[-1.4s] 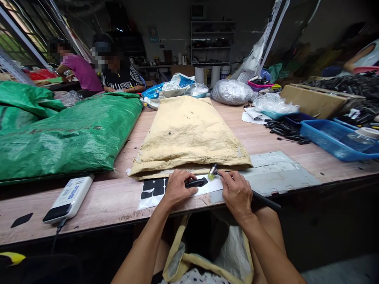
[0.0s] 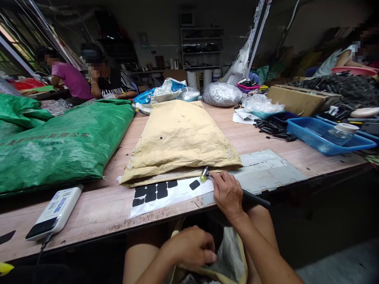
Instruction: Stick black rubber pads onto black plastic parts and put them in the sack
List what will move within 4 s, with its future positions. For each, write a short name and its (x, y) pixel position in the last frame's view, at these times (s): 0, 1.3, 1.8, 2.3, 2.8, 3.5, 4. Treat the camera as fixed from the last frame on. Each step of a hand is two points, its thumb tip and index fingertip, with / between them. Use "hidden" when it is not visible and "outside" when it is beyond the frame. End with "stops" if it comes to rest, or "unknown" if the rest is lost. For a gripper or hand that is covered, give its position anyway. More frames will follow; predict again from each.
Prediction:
small mallet with yellow tip and black handle: (231, 188) (232, 187) (231, 188) (219, 197) (219, 197) (230, 186) (230, 186)
right hand: (215, 180)/(212, 173) (216, 180)/(212, 173) (215, 179)/(212, 173) (203, 187)/(196, 178) (202, 188)/(193, 178) (214, 179)/(209, 174) (213, 179)/(210, 174)

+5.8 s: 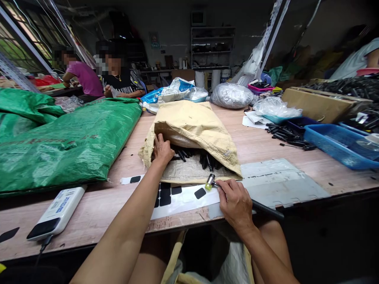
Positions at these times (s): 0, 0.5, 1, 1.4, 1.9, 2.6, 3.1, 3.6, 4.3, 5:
small mallet with yellow tip and black handle: (240, 197) (240, 197) (238, 196) (239, 197) (239, 198) (242, 202) (225, 210) (231, 210) (243, 197) (244, 197)
black plastic part: hidden hidden hidden hidden hidden (193, 195) (191, 195) (193, 195) (194, 197) (202, 214)
left hand: (170, 149)/(170, 146) (176, 136)/(170, 132) (184, 144)/(181, 140) (196, 168)/(194, 163) (194, 178)/(192, 165) (192, 199)/(193, 193) (194, 199)/(194, 195) (193, 200)/(195, 194) (192, 203)/(193, 194) (201, 223)/(204, 216)
right hand: (221, 188)/(217, 182) (221, 188)/(217, 181) (221, 188)/(217, 181) (220, 188)/(217, 182) (220, 189)/(217, 182) (224, 187)/(219, 178) (207, 199)/(197, 187) (213, 199)/(201, 186) (226, 187)/(221, 181) (226, 187)/(222, 181)

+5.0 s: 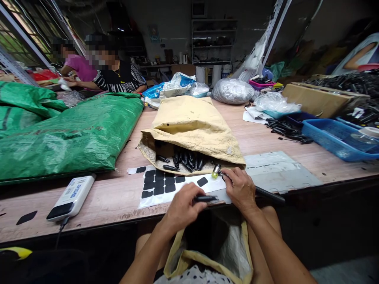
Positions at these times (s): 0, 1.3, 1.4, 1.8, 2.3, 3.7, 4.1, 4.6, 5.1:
small mallet with yellow tip and black handle: (243, 185) (243, 184) (243, 185) (243, 184) (228, 193) (244, 186) stops
black plastic part: (171, 168) (181, 170) (196, 177) (198, 182) (193, 182) (197, 184) (199, 184) hidden hidden
left hand: (204, 206)/(206, 200) (183, 174)/(182, 172) (193, 180)/(192, 178) (197, 187)/(199, 182) (198, 186)/(198, 182) (196, 189)/(198, 181) (201, 188)/(201, 186) (211, 246)/(210, 244) (181, 172)/(185, 171)
right hand: (226, 176)/(222, 170) (226, 175)/(222, 171) (226, 175)/(222, 171) (227, 176)/(222, 171) (210, 184)/(203, 176) (228, 177)/(224, 171) stops

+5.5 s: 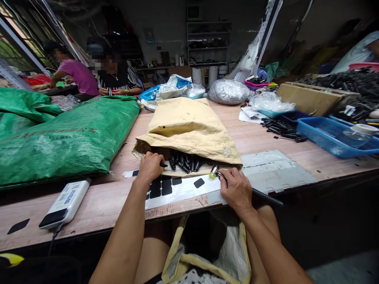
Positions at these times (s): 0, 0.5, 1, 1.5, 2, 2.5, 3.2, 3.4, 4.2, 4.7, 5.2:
small mallet with yellow tip and black handle: (241, 185) (240, 185) (240, 191) (223, 200) (235, 195) (242, 185) (243, 185) (243, 185) (242, 185) (242, 185) (232, 192)
black plastic part: (161, 164) (195, 187) (193, 187) (190, 188) (193, 187) (194, 188) hidden hidden hidden hidden hidden
black plastic part: hidden hidden hidden hidden hidden hidden hidden hidden (167, 165) (191, 185) (191, 188)
left hand: (158, 166)/(163, 164) (197, 192)/(199, 184) (194, 192)/(192, 187) (194, 191)/(190, 189) (193, 192)/(191, 188) (191, 193)/(191, 187) (211, 253)/(212, 245) (207, 254)/(209, 247) (168, 169)/(165, 170) (188, 190)/(191, 185) (188, 192)/(190, 187)
right hand: (223, 177)/(220, 172) (223, 177)/(220, 172) (223, 177)/(217, 168) (208, 190)/(196, 181) (217, 183)/(210, 174) (225, 177)/(221, 171) (225, 176)/(222, 171) (225, 177)/(221, 171) (225, 177)/(221, 172) (225, 177)/(221, 171) (215, 180)/(209, 173)

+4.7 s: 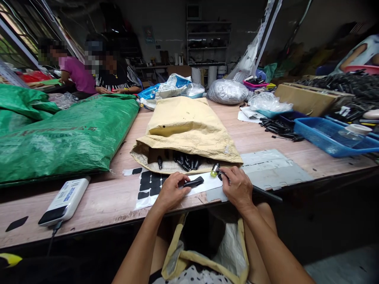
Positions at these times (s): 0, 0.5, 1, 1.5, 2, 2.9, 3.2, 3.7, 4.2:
small mallet with yellow tip and black handle: (241, 183) (232, 189) (223, 194) (233, 188) (236, 180) stops
black plastic part: (160, 163) (160, 163) (160, 163) (160, 163) (160, 163) (160, 163) (157, 161) (171, 164) (192, 185)
left hand: (188, 188)/(191, 183) (188, 189)/(190, 184) (187, 189)/(190, 185) (187, 190)/(189, 185) (188, 190)/(190, 185) (212, 245)/(213, 238) (160, 164)/(165, 160) (175, 168)/(177, 164) (193, 189)/(192, 183)
right hand: (224, 175)/(221, 169) (215, 178)/(209, 170) (204, 184)/(195, 179) (215, 177)/(208, 172) (220, 173)/(216, 169) stops

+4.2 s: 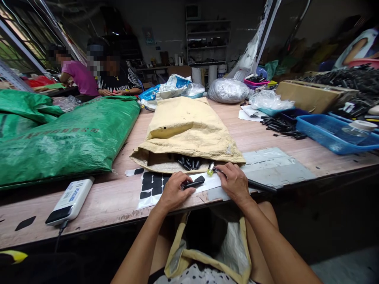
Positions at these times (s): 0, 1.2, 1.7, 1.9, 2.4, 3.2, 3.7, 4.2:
small mallet with yellow tip and black handle: (237, 178) (229, 193) (237, 181) stops
black plastic part: (192, 185) (192, 184) (191, 185) (191, 185) (224, 235) hidden hidden hidden
black plastic part: hidden hidden hidden hidden hidden hidden (186, 162) (192, 184)
left hand: (193, 189)/(193, 183) (193, 189)/(191, 184) (191, 189)/(190, 184) (191, 189)/(190, 184) (219, 239)/(220, 232) (180, 165)/(187, 161) (185, 163)/(187, 160) (194, 189)/(194, 181)
right hand: (220, 172)/(216, 168) (208, 182)/(200, 176) (220, 170)/(215, 166) stops

